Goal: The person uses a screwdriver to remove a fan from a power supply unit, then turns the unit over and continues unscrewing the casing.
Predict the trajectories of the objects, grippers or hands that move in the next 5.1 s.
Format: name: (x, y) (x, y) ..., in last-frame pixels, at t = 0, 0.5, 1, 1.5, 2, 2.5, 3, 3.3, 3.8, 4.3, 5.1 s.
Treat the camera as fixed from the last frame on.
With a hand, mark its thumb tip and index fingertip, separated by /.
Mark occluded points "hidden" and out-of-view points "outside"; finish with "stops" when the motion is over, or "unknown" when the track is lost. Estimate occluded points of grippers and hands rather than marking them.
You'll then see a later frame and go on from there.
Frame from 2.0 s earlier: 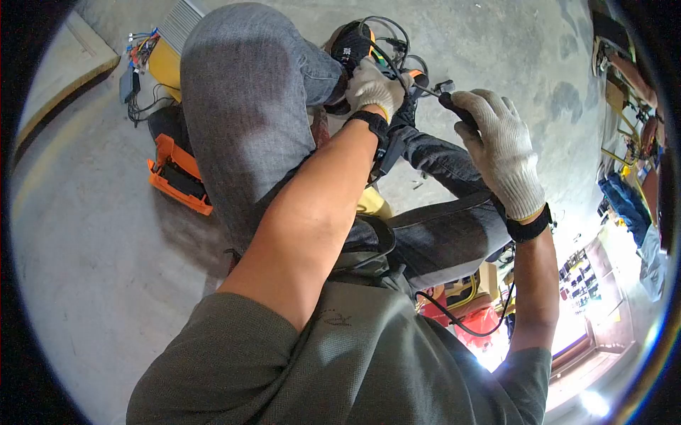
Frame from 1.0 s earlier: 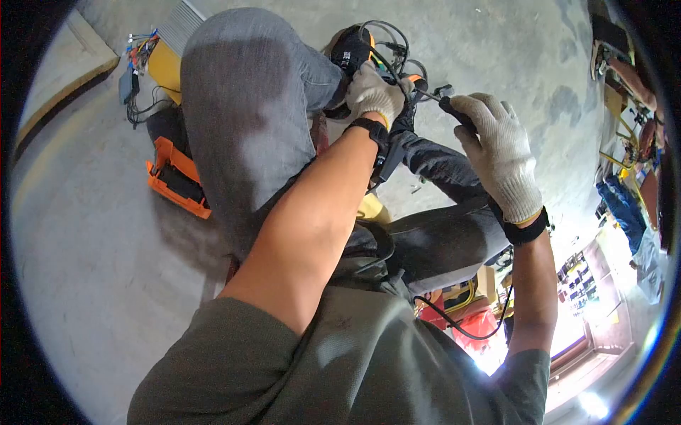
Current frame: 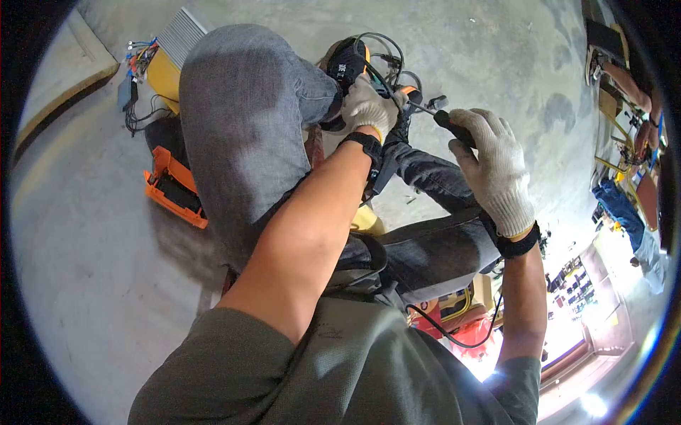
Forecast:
right hand: (459, 142)/(455, 116) (459, 141)/(452, 114) (443, 135)/(453, 92) (464, 131)/(467, 98) (448, 124)/(445, 93) (459, 130)/(456, 104) (455, 124)/(455, 101) (460, 129)/(462, 104) (443, 126)/(443, 101) (460, 137)/(453, 111) (461, 133)/(462, 117)

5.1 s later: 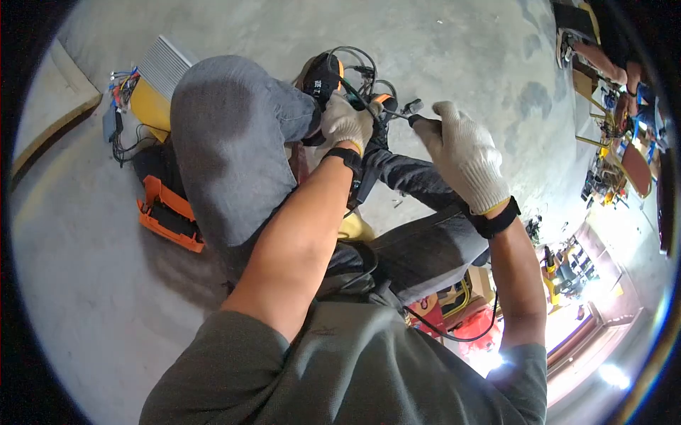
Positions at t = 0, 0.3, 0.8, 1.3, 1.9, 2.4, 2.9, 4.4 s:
screwdriver with black and red handle: (415, 121) (410, 120) (430, 123) (451, 127) (428, 118) (422, 116) (431, 116) (461, 217)
left hand: (371, 108)/(346, 98) (371, 107)/(348, 100) (368, 97)/(342, 104) (353, 94)/(339, 98) (351, 105)/(348, 103) (348, 110)/(343, 103) (347, 102)/(344, 98) (398, 162)/(410, 157)
right hand: (434, 135)/(434, 121) (419, 134)/(422, 114) (449, 136)/(449, 114) (469, 136)/(471, 123) (431, 121)/(437, 114) (424, 117)/(429, 111) (436, 118)/(442, 110) (474, 248)/(480, 223)

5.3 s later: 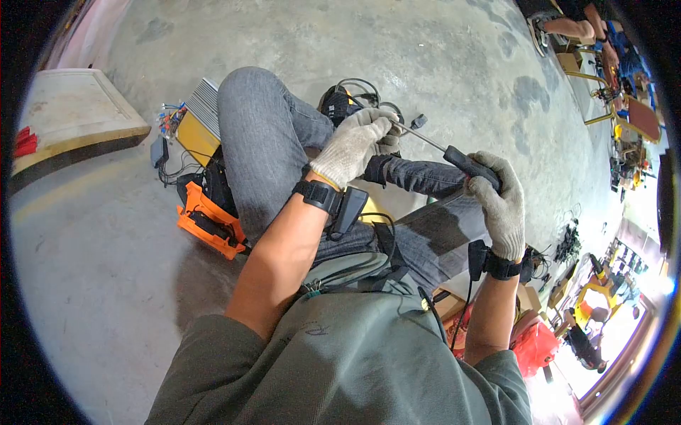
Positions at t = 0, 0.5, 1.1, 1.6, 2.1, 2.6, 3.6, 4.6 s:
screwdriver with black and red handle: (452, 155) (453, 154) (456, 145) (444, 122) (431, 105) (445, 101) (459, 112) (413, 89)
black and orange power supply unit with fan and cords: hidden (360, 114) (360, 114) (364, 121) (359, 117) (358, 111) (377, 120) (367, 104)
left hand: (384, 120)/(394, 118) (389, 128)/(395, 128) (368, 130)/(371, 132) (353, 126)/(345, 125) (337, 94)/(337, 99) (381, 82)/(380, 79) (386, 160)/(385, 146) (409, 131)/(399, 106)
right hand: (476, 180)/(476, 159) (481, 170)/(483, 154) (480, 156)/(481, 143) (466, 130)/(470, 121) (453, 110)/(458, 99) (468, 107)/(475, 98) (471, 117)/(474, 115) (429, 92)/(433, 82)

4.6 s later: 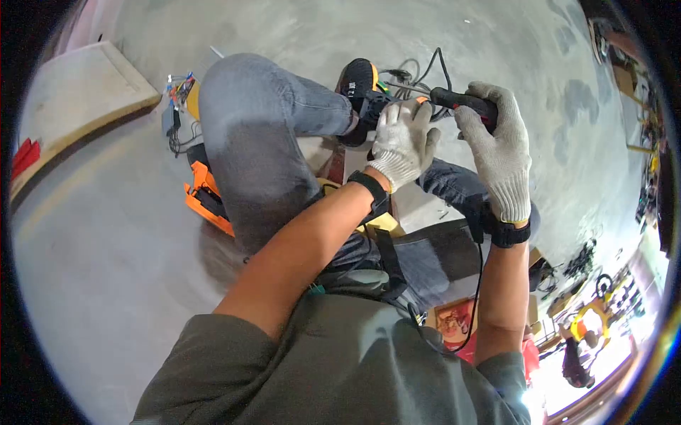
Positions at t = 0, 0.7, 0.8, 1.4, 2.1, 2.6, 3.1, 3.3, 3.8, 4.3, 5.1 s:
screwdriver with black and red handle: (445, 99) (372, 86) (368, 86) (365, 87) (341, 93) (350, 89) (343, 84) (355, 87) (346, 84) (352, 85) (362, 86)
black and orange power supply unit with fan and cords: (380, 113) (366, 117) stops
left hand: (435, 136)/(428, 103) (419, 129)/(415, 105) (420, 127)/(416, 105) (424, 121)/(418, 102) (436, 121)/(422, 99) (430, 126)/(423, 105) stops
right hand: (465, 109)/(474, 92) (389, 95)/(383, 71) (384, 93)/(379, 69) (380, 93)/(373, 71) (356, 97)/(342, 79) (363, 85)/(353, 60) (350, 84)/(344, 63) (369, 81)/(366, 63) (351, 84)/(351, 63) (356, 88)/(360, 66) (373, 87)/(380, 68)

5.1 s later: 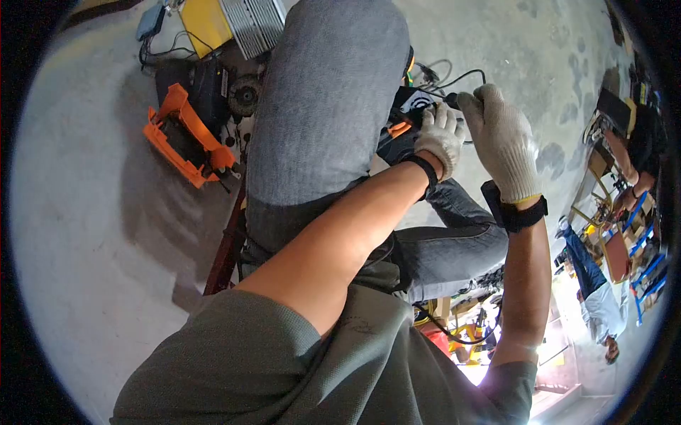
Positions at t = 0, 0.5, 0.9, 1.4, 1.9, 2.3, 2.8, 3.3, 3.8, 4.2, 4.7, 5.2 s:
screwdriver with black and red handle: (452, 100) (455, 98) (454, 97) (453, 97) (452, 100) (454, 100) (458, 100) (495, 109) (509, 157) (475, 144) (466, 117) (460, 108)
black and orange power supply unit with fan and cords: (408, 110) (406, 110) (407, 110) (407, 110) (406, 111) (406, 110) (405, 110) (409, 112) (421, 118) stops
left hand: (455, 145)/(457, 123) (456, 142)/(459, 119) (453, 145)/(454, 124) (453, 145)/(454, 124) (454, 141)/(455, 120) (455, 141)/(457, 120) (453, 146)/(455, 124) (452, 145)/(457, 117) (506, 112)/(490, 80) (491, 125)/(484, 103) (491, 89)/(474, 74) (499, 76)/(474, 67)
right hand: (467, 111)/(477, 97) (466, 109)/(472, 87) (462, 109)/(469, 88) (458, 107)/(474, 91) (467, 117)/(474, 99) (465, 110)/(476, 95) (463, 107)/(475, 95) (513, 128)/(520, 109) (519, 169)/(517, 164) (482, 153)/(481, 150) (465, 118)/(466, 114) (469, 111)/(466, 109)

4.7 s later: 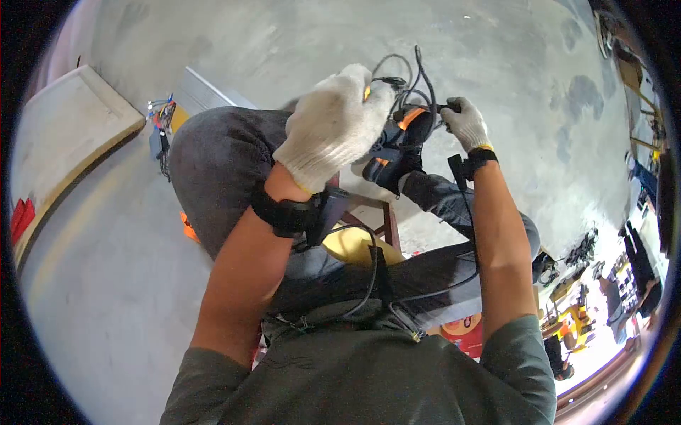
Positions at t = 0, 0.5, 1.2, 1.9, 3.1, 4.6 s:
screwdriver with black and red handle: (447, 107) (432, 102) (429, 99) (514, 200) (477, 256) (478, 258)
left hand: (381, 92)/(364, 84) (369, 74)/(354, 80) (379, 76)/(358, 73) (403, 152)/(414, 151) (406, 208)/(416, 199) (401, 219)/(408, 213)
right hand: (443, 110)/(448, 103) (440, 102)/(442, 98) (432, 100)/(438, 95) (536, 232)/(534, 205) (499, 285)/(502, 258) (500, 284)/(508, 257)

